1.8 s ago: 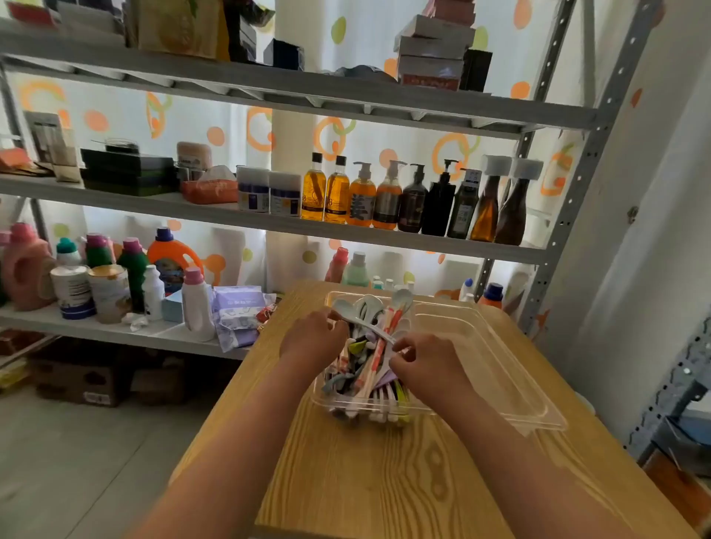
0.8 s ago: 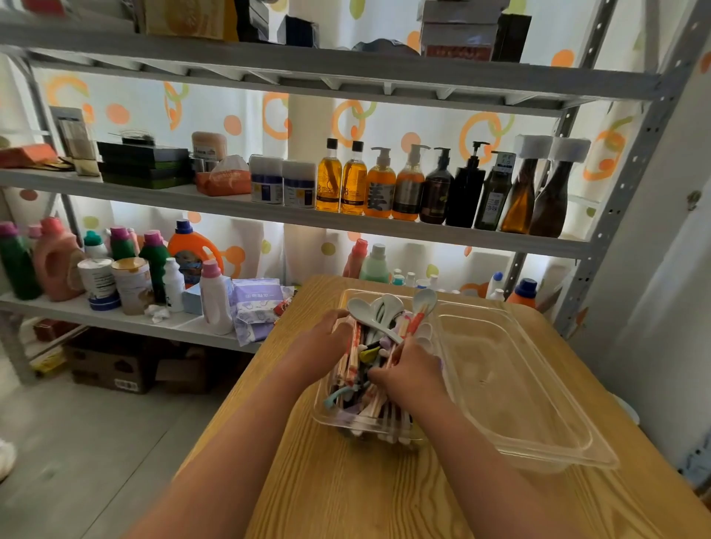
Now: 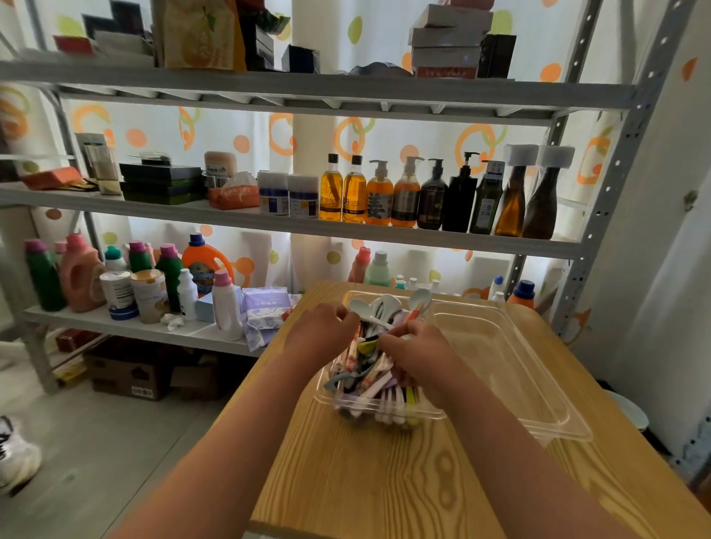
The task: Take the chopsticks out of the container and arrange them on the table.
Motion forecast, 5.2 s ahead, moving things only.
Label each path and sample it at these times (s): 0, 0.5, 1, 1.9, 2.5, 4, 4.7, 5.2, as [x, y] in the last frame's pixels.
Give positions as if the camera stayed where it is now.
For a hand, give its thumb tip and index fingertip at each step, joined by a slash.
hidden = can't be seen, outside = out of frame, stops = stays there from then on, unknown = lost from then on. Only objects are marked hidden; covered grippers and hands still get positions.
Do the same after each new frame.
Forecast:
wrapped chopsticks with red print: [383, 353] [368, 347] [326, 317] [316, 350] stops
wrapped chopsticks with red print: hidden hidden hidden hidden hidden [350, 330] [351, 310] [314, 322]
left hand: [354, 310]/[355, 328] [364, 315]/[367, 342] [331, 297]/[331, 298] [317, 344]/[310, 348] [325, 336]/[317, 335] [337, 301]/[346, 319] [344, 295]/[339, 313] [311, 325]/[308, 339]
right hand: [375, 338]/[382, 335] [359, 338]/[374, 325] [367, 325]/[371, 321] [373, 341]/[374, 337] [345, 353]/[348, 349] [375, 299]/[378, 300] [349, 308]/[344, 312] [360, 331]/[361, 331]

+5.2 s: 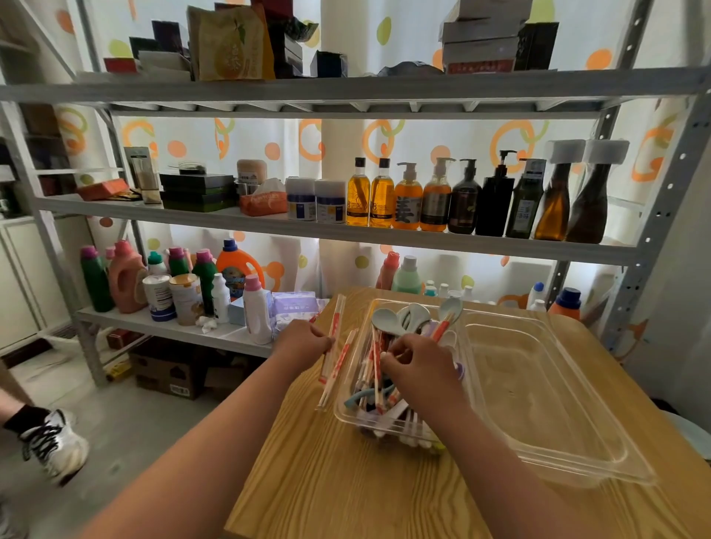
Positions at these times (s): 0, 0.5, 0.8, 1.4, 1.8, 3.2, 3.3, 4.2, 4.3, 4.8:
wrapped chopsticks with red print: [332, 337] [334, 358] [332, 364] [324, 377] [324, 377] [324, 377] [324, 377] hidden hidden hidden
wrapped chopsticks with red print: hidden hidden hidden [378, 359] [382, 363] [343, 319] [335, 326] [324, 365] [324, 368] hidden
wrapped chopsticks with red print: [439, 330] [439, 330] [439, 330] [439, 330] [439, 330] [439, 330] [439, 330] [439, 330] [439, 330] [416, 364]
pale plastic spoon: [393, 327] [393, 327] [393, 327] [393, 327] [393, 327] [393, 327] [393, 327] [393, 327] [393, 327] [402, 315]
left hand: [334, 335]/[331, 349] [334, 359]/[327, 365] [332, 362]/[325, 368] [341, 326]/[334, 334] [350, 322]/[346, 327] [344, 310]/[347, 318] [338, 319]/[337, 327] [336, 348]/[322, 354] [343, 335]/[329, 343] [392, 306]/[384, 315]
right hand: [383, 345]/[385, 344] [379, 356]/[381, 354] [374, 362]/[379, 363] [364, 375]/[381, 372] [378, 356]/[387, 352] [383, 327]/[381, 326] [387, 327]/[383, 327] [406, 327]/[403, 326] [415, 322]/[412, 321] [431, 331]/[423, 320]

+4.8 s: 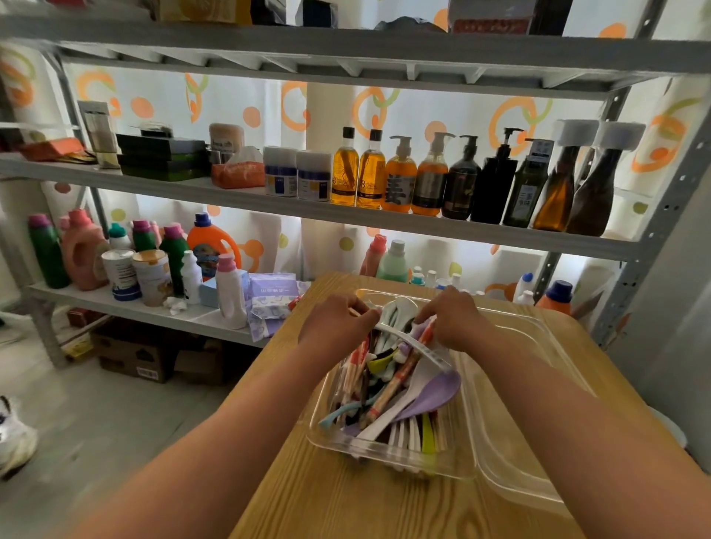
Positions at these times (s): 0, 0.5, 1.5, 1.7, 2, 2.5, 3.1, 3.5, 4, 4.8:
wrapped chopsticks with red print: [404, 369] [406, 368] [425, 356] [433, 338] [408, 355] [423, 332] [314, 332] [304, 361] [300, 369] hidden
pale plastic spoon: [400, 336] [403, 333] [418, 351] [414, 368] [398, 377] [382, 371] [362, 364] stops
left hand: [380, 303]/[370, 313] [377, 309]/[372, 320] [383, 309]/[383, 317] [393, 312]/[391, 321] [399, 313]/[398, 320] [417, 313]/[409, 321] [322, 309]/[320, 322] [312, 345]/[303, 359] [315, 339]/[305, 344] [354, 322]/[348, 325]
right hand: [422, 330]/[413, 318] [424, 334]/[420, 323] [454, 309]/[460, 288] [447, 301]/[482, 275] [413, 326]/[424, 303] [439, 293]/[428, 292] [433, 306]/[424, 308] [423, 315]/[417, 321] [422, 329]/[418, 330] [383, 373]/[371, 362]

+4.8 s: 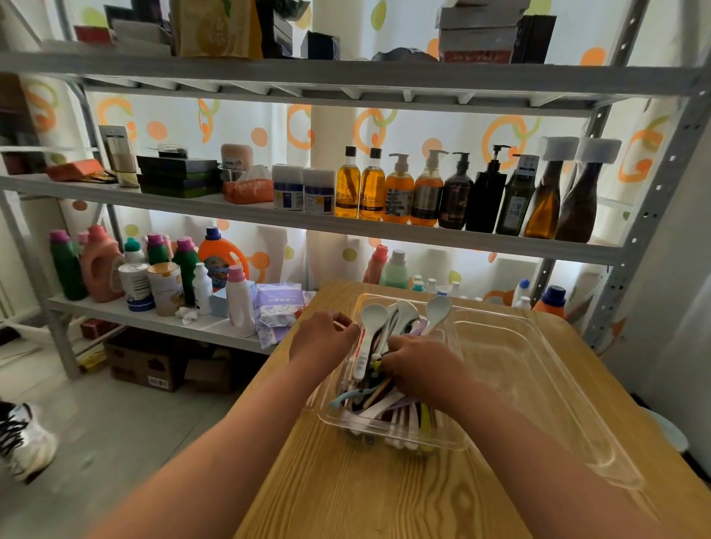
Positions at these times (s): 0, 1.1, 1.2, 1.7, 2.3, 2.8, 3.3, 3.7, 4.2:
wrapped chopsticks with red print: hidden [353, 339] [320, 353] [311, 359] [309, 362] [309, 362] hidden hidden hidden
wrapped chopsticks with red print: hidden hidden hidden hidden hidden [349, 372] [357, 326] [343, 313] [308, 334]
left hand: [358, 320]/[352, 323] [361, 308]/[361, 323] [344, 306]/[345, 322] [316, 342]/[308, 353] [315, 340]/[304, 354] [303, 340]/[294, 348] [330, 306]/[334, 329] [347, 293]/[349, 314] [310, 317]/[308, 337]
right hand: [384, 364]/[374, 355] [380, 351]/[370, 330] [380, 343]/[376, 331] [348, 354]/[343, 353] [351, 370]/[335, 363] [352, 358]/[340, 349] [364, 333]/[356, 314] [350, 358]/[341, 336] [355, 369]/[339, 361]

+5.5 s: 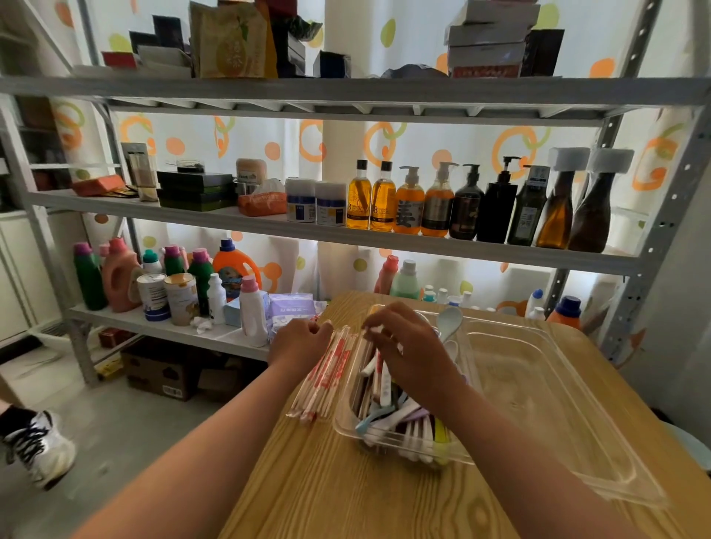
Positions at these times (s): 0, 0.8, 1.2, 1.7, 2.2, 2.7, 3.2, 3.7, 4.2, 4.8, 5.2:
wrapped chopsticks with red print: [374, 367] [347, 326] [324, 367] [323, 378] hidden hidden hidden hidden hidden hidden hidden
wrapped chopsticks with red print: hidden hidden hidden hidden hidden [381, 358] [402, 334] [365, 314] [314, 343] [314, 368] [318, 365]
left hand: [327, 320]/[327, 341] [354, 297]/[360, 314] [343, 342]/[333, 358] [344, 358]/[328, 358] [332, 339]/[321, 349] [348, 325]/[346, 338] [372, 318]/[373, 352] [363, 302]/[370, 321] [318, 340]/[312, 352] [318, 364]/[312, 368] [325, 367]/[319, 364]
right hand: [368, 330]/[363, 322] [358, 348]/[347, 332] [364, 372]/[363, 361] [356, 392]/[359, 362] [358, 386]/[354, 371] [373, 368]/[383, 366] [407, 347]/[411, 341] [388, 342]/[380, 349] [397, 342]/[390, 344] [377, 398]/[387, 377] [373, 388]/[375, 388]

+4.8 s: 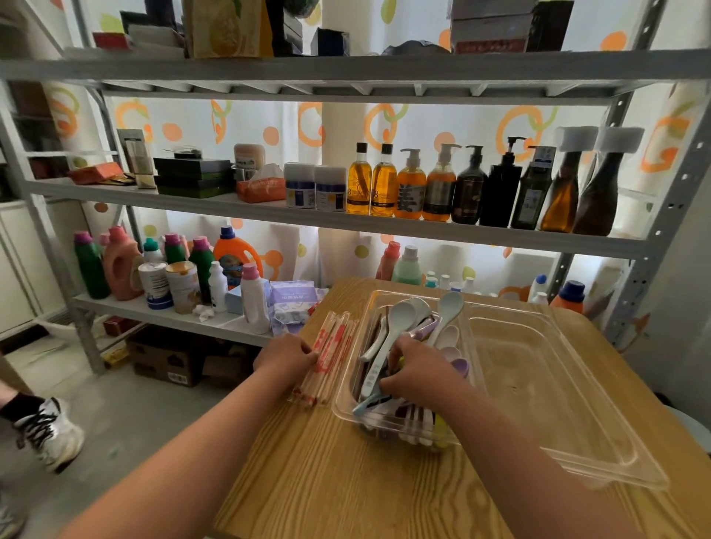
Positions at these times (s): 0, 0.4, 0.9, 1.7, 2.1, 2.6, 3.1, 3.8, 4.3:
dark brown chopstick: hidden hidden [412, 382] [428, 296] [433, 278] [418, 293] [329, 329] [320, 356] [315, 371]
left hand: [318, 350]/[312, 353] [325, 353]/[319, 349] [325, 354]/[317, 344] [336, 311]/[334, 312] [403, 320]/[409, 319] [403, 322]/[405, 329] [328, 322]/[320, 348] [320, 339]/[309, 353] [321, 327]/[314, 344]
right hand: [376, 382]/[387, 362] [372, 373]/[374, 373] [387, 334]/[371, 323] [415, 263]/[417, 232] [460, 216]/[466, 200] [452, 250]/[451, 243] [418, 314]/[413, 310] [366, 380]/[350, 372] [356, 377]/[353, 373]

